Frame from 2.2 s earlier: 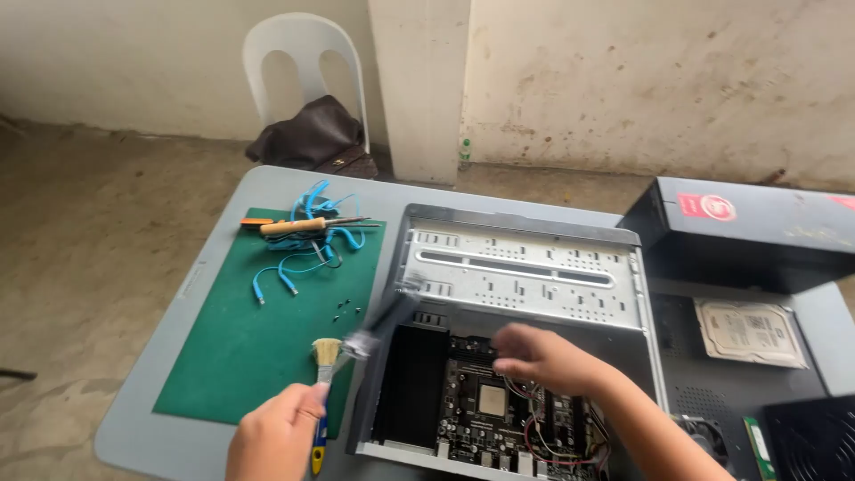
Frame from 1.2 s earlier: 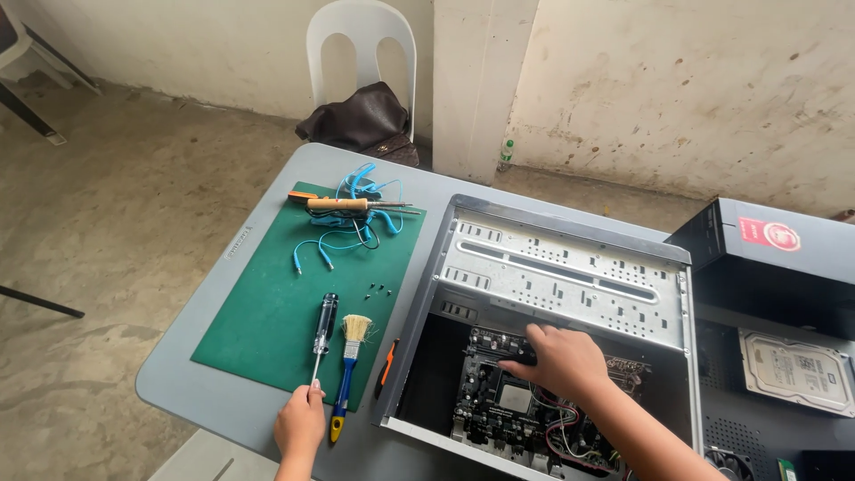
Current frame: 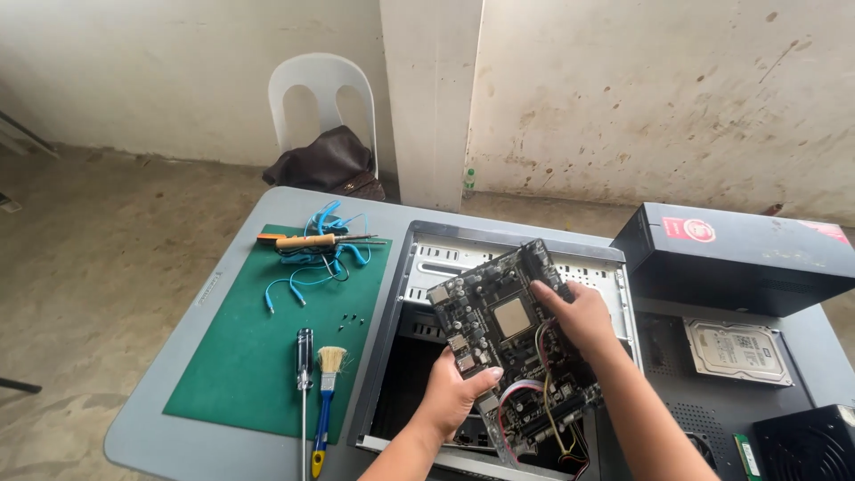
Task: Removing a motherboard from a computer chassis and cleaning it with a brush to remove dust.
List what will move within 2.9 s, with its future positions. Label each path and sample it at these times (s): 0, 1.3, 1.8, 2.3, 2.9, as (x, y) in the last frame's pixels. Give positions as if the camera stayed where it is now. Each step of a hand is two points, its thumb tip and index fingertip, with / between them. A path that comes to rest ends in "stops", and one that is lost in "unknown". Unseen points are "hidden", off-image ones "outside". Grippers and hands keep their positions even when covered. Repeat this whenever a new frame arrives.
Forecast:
black motherboard: (524, 347) hidden hidden (253, 387) (408, 337)
brush with blue and yellow handle: (325, 405) (325, 405) (342, 397) (326, 333) (491, 370)
right hand: (534, 287)/(560, 289) (383, 418)/(379, 414) (335, 447)/(333, 420) (337, 329)/(339, 332) (478, 356)/(497, 386)

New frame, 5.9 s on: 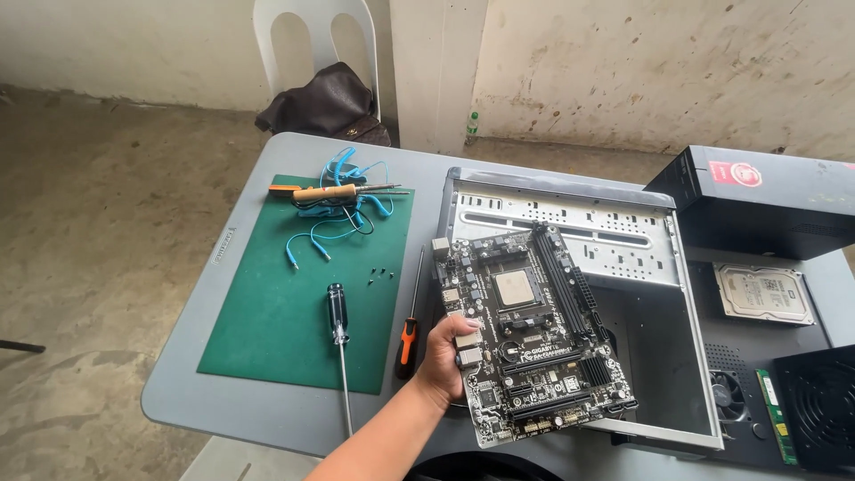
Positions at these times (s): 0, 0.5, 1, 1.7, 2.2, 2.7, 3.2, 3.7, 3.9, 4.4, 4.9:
black motherboard: (532, 334) (532, 338) (532, 343) (521, 340) (533, 330) (518, 309) (501, 278) (490, 284) (489, 284) (501, 286) (504, 291)
brush with blue and yellow handle: hidden hidden hidden (582, 327) (588, 339) (552, 339) (528, 342) (543, 338) (524, 361) (538, 355) (518, 352)
left hand: (472, 327)/(464, 332) (472, 332)/(465, 336) (472, 335)/(467, 338) (466, 337)/(468, 340) (479, 335)/(480, 338) (468, 309)/(478, 308) (453, 295)/(445, 311) (453, 301)/(448, 312) (454, 304)/(449, 314) stops

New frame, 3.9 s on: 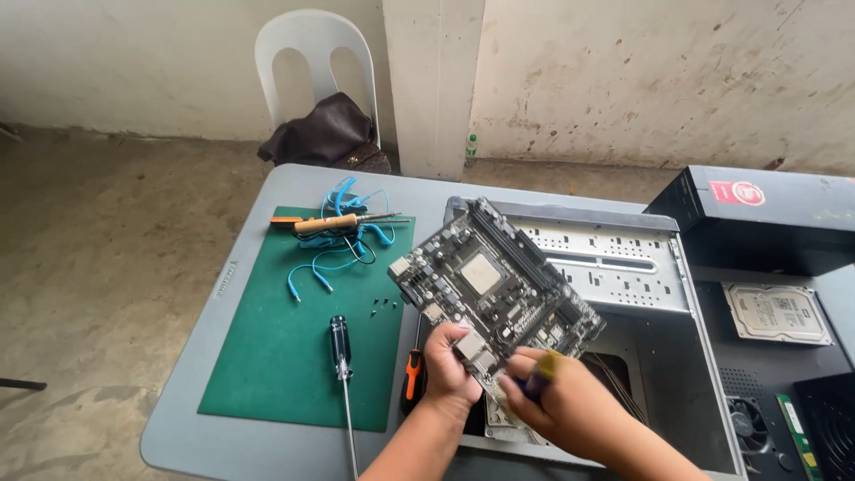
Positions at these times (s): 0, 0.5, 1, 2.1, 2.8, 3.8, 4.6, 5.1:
black motherboard: (496, 305) (507, 306) (511, 312) (512, 312) (514, 316) (508, 317) (514, 316) (517, 315)
brush with blue and yellow handle: (534, 383) (548, 377) (527, 374) (622, 388) (667, 384) (710, 402) (578, 413) (601, 347)
right hand: (500, 382)/(522, 392) (498, 381)/(511, 390) (502, 385)/(531, 400) (542, 382)/(567, 403) (617, 349)/(605, 387) (662, 352)/(636, 387) (528, 383)/(527, 411) (542, 340)/(541, 365)

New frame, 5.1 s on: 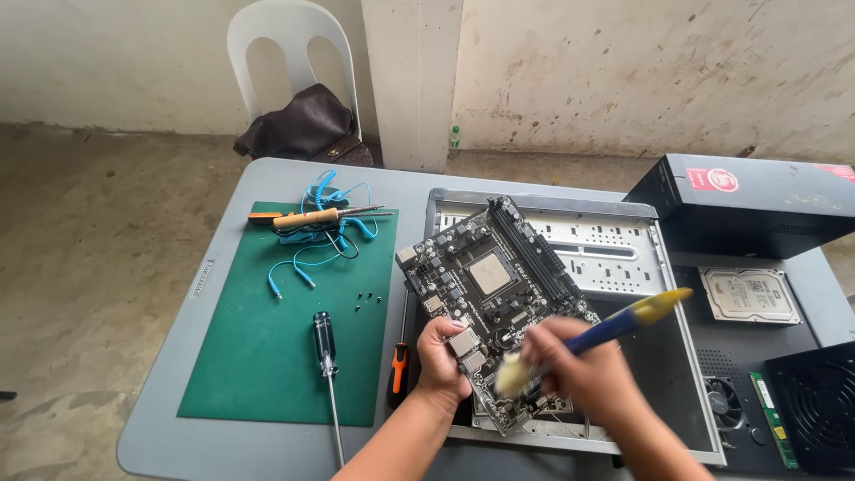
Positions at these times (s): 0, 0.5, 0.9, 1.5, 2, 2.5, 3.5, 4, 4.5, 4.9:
black motherboard: (505, 310) (508, 316) (513, 323) (516, 325) (514, 319) (500, 305) (486, 297) (482, 298) (481, 301) (485, 305)
brush with blue and yellow handle: (588, 339) (607, 343) (618, 326) (533, 331) (532, 325) (511, 376) (548, 415) (542, 424) (686, 347) (649, 372)
left hand: (455, 329)/(450, 337) (461, 334)/(457, 343) (468, 340)/(459, 347) (464, 334)/(459, 340) (464, 327)/(460, 333) (452, 322)/(448, 329) (444, 325)/(441, 332) stops
right hand: (530, 335)/(530, 359) (567, 310)/(558, 325) (560, 311)/(548, 337) (478, 329)/(497, 363) (486, 315)/(517, 334) (478, 359)/(502, 378) (491, 394)/(502, 400) (492, 417)/(508, 420) (643, 314)/(608, 344) (595, 340)/(581, 364)

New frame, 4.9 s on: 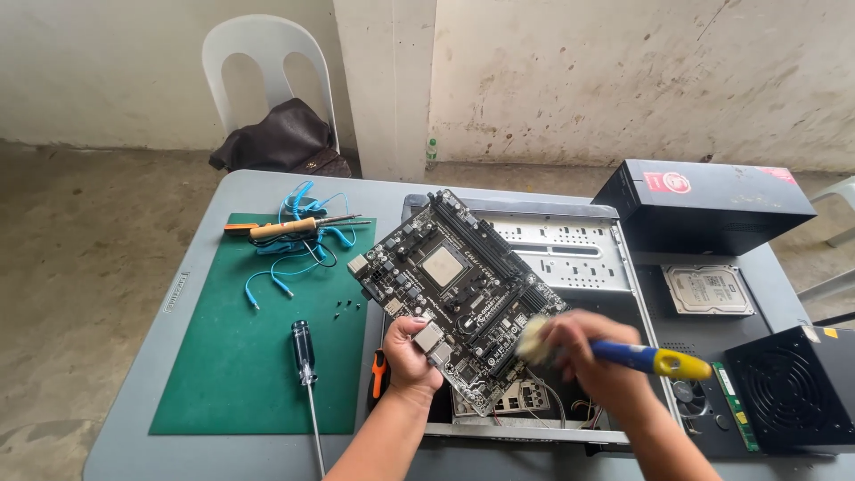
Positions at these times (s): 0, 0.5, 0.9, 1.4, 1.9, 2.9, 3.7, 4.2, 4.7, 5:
black motherboard: (461, 302) (461, 296) (468, 301) (471, 306) (478, 314) (488, 318) stops
brush with blue and yellow handle: (611, 351) (603, 343) (668, 345) (669, 360) (663, 357) (660, 342) (599, 336) (554, 358) (587, 367) (591, 355)
left hand: (418, 324)/(413, 333) (418, 325)/(415, 333) (420, 327)/(415, 335) (423, 331)/(416, 337) (430, 335)/(423, 341) (441, 340)/(438, 347) stops
right hand: (562, 324)/(550, 349) (560, 323)/(543, 357) (620, 307)/(596, 340) (624, 319)/(598, 351) (624, 318)/(600, 353) (603, 330)/(607, 323) (562, 338)/(562, 342) (524, 356)/(522, 365) (547, 354)/(542, 358) (547, 340)/(547, 347)

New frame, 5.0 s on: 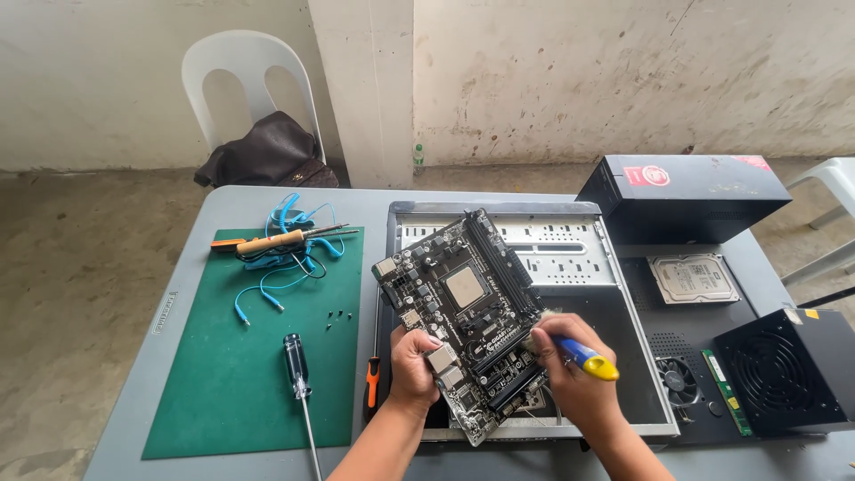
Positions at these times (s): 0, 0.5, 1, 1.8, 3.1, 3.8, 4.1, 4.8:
black motherboard: (474, 323) (476, 322) (482, 325) (491, 323) (516, 357) (506, 338) (502, 334) (509, 346)
brush with blue and yellow handle: (574, 349) (583, 358) (553, 373) (617, 301) (615, 275) (602, 261) (593, 264) (662, 272)
right hand: (531, 337)/(531, 344) (539, 350)/(532, 358) (519, 368)/(512, 383) (568, 295)/(565, 299) (559, 267)/(549, 258) (567, 276)/(561, 291) (571, 279)/(580, 307) (588, 263)/(587, 257)

